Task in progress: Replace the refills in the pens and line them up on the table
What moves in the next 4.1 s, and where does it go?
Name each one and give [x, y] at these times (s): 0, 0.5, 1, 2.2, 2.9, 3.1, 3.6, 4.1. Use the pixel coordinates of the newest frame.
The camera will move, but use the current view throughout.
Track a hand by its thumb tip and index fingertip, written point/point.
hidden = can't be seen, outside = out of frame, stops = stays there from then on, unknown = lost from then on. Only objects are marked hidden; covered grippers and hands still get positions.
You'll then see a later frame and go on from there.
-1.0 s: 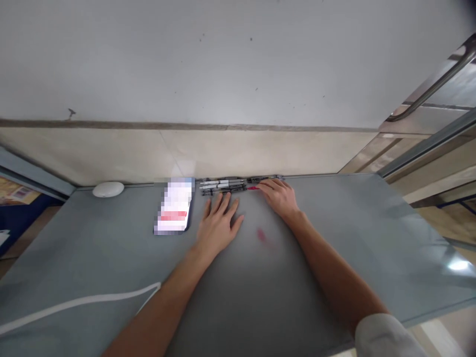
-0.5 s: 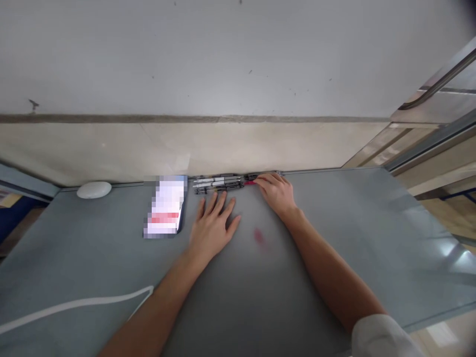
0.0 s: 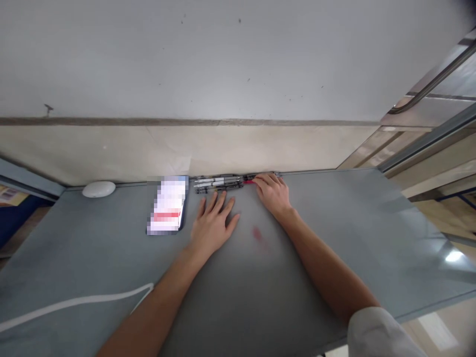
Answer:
clear pen barrel with black end: [207, 190] [207, 190] [207, 190] hidden [238, 233] [237, 234] [237, 230] [234, 231]
dark gray pen grip section: [232, 186] [232, 186] [232, 186] [233, 190] [249, 199] [249, 201] stops
left hand: [237, 216]/[234, 199] [236, 216]/[234, 200] [231, 212]/[233, 203] [225, 196]/[230, 192] [246, 211]/[247, 209] [246, 214]/[248, 215] [245, 217]/[246, 222] [242, 220]/[245, 220]
right hand: [260, 184]/[253, 181] [246, 210]/[243, 197] [246, 211]/[242, 200] [251, 205]/[244, 199] [255, 195]/[251, 192] [257, 197]/[252, 194] [254, 192]/[259, 190] [250, 197]/[256, 194]

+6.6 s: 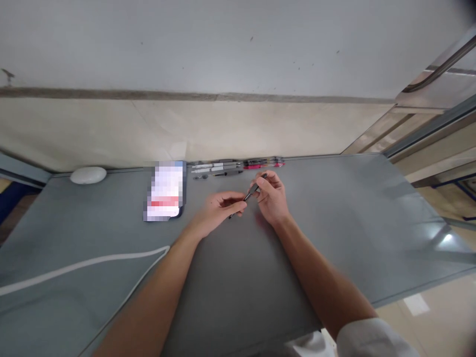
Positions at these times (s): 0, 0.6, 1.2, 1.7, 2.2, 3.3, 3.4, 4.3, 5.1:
left hand: [246, 205]/[247, 201] [247, 205]/[249, 205] [247, 206]/[249, 206] [247, 209]/[250, 215] [245, 207]/[248, 212] [246, 205]/[247, 202] [246, 205]/[246, 204] [245, 207]/[248, 216] [244, 206]/[247, 209]
right hand: [257, 180]/[264, 179] [259, 180]/[264, 178] [257, 181]/[261, 177] [256, 183]/[259, 178] [256, 182]/[258, 177] [257, 179]/[261, 177] [256, 179]/[260, 177] [256, 181]/[254, 175] [256, 181]/[256, 174]

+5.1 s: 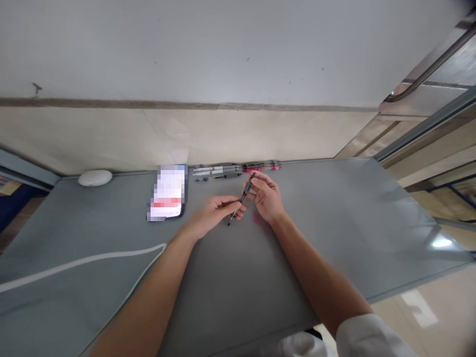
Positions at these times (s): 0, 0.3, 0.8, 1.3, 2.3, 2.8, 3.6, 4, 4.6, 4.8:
clear pen barrel with black end: [234, 214] [231, 214] [230, 211] [231, 216] [231, 222] [225, 213] [224, 212] [225, 212] [228, 210] [232, 216]
dark gray pen grip section: [248, 186] [247, 185] [247, 185] [248, 185] [257, 174] [244, 177] [235, 178] stops
black ink pen refill: hidden hidden hidden hidden [244, 196] [226, 186] [227, 186] [228, 186] [241, 190] [247, 195]
left hand: [242, 204]/[245, 207] [244, 204]/[243, 201] [241, 202]/[241, 197] [241, 203]/[245, 206] [240, 209]/[245, 208] [228, 201]/[232, 195] [227, 201]/[231, 194] [229, 201]/[232, 195] [240, 201]/[240, 195] [244, 207]/[246, 200]
right hand: [253, 181]/[253, 175] [252, 179]/[253, 174] [252, 179]/[254, 175] [254, 181]/[254, 174] [264, 168]/[267, 164] [241, 179]/[234, 176] [242, 177]/[234, 179] [244, 177]/[237, 178] [251, 187]/[254, 183] [253, 190]/[257, 183]

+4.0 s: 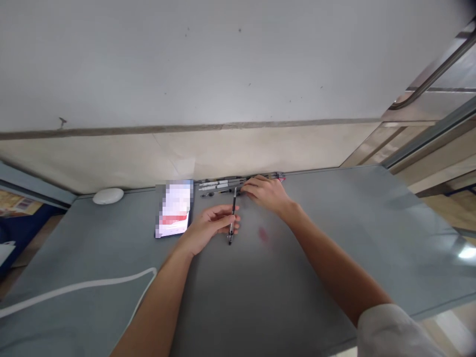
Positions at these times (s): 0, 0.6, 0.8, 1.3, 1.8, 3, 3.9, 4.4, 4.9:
clear pen barrel with black end: [231, 228] [235, 227] [239, 232] [241, 237] [238, 232] [235, 214] stops
black ink pen refill: [234, 201] [247, 205] [253, 211] [256, 212] [267, 206] [255, 212] stops
left hand: [235, 217]/[238, 210] [246, 217]/[246, 210] [251, 223]/[252, 215] [251, 228]/[252, 220] [242, 219]/[242, 212] [238, 212]/[232, 198] [238, 213]/[234, 198] [239, 213]/[237, 199] [237, 212]/[232, 199]
right hand: [250, 190]/[242, 191] [258, 204]/[259, 199] [259, 207]/[263, 199] [263, 206]/[266, 202] [275, 193]/[270, 189] [259, 203]/[255, 199] [259, 201]/[254, 194] [258, 200]/[253, 194] [260, 200]/[259, 196]

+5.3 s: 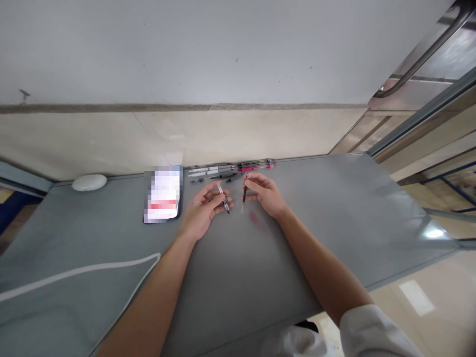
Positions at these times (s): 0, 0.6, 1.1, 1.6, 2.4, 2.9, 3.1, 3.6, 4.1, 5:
black ink pen refill: [244, 193] [242, 193] [240, 193] [243, 196] [248, 192] [246, 195] [245, 193] [246, 191] stops
left hand: [225, 195]/[222, 183] [224, 195]/[223, 184] [224, 196]/[223, 185] [224, 195]/[222, 185] [225, 195]/[222, 184] [219, 190]/[214, 179] [220, 191]/[214, 179] [222, 192]/[218, 181] [221, 192]/[218, 182] [230, 186]/[225, 173]
right hand: [248, 183]/[246, 180] [244, 182]/[240, 178] [240, 181]/[238, 178] [241, 184]/[237, 181] [248, 181]/[242, 177] [247, 184]/[242, 181] [247, 184]/[242, 181] [249, 179]/[244, 177] [253, 174]/[255, 173] [250, 177]/[246, 173]

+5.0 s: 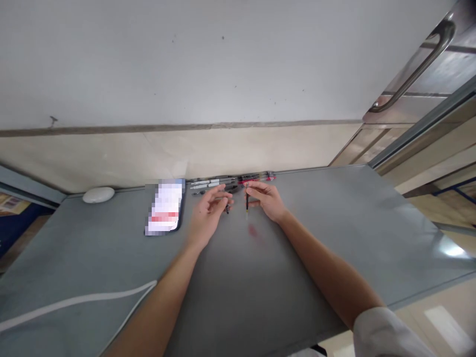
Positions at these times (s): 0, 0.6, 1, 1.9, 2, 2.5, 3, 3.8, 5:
clear pen barrel with black end: [226, 203] [232, 206] [234, 204] [227, 210] [227, 210] [226, 211] [225, 208] [212, 204] [223, 211]
dark gray pen grip section: [234, 190] [234, 190] [234, 190] [234, 190] [234, 190] [234, 190] [234, 190] [231, 192] [246, 201]
black ink pen refill: [247, 201] [247, 199] [250, 187] [243, 195] [243, 195] [242, 198] [239, 196] [210, 181] [221, 187]
left hand: [229, 199]/[225, 187] [233, 199]/[230, 188] [239, 204]/[239, 194] [237, 209]/[241, 204] [237, 209]/[241, 206] [237, 210]/[241, 209] [234, 208]/[238, 203] [214, 198]/[216, 194] [227, 205]/[225, 191]
right hand: [248, 190]/[245, 186] [251, 187]/[250, 185] [259, 177]/[260, 175] [251, 188]/[253, 187] [249, 191]/[252, 189] [248, 191]/[252, 189] [246, 191]/[248, 188] [237, 191]/[228, 194] [247, 198]/[248, 193]

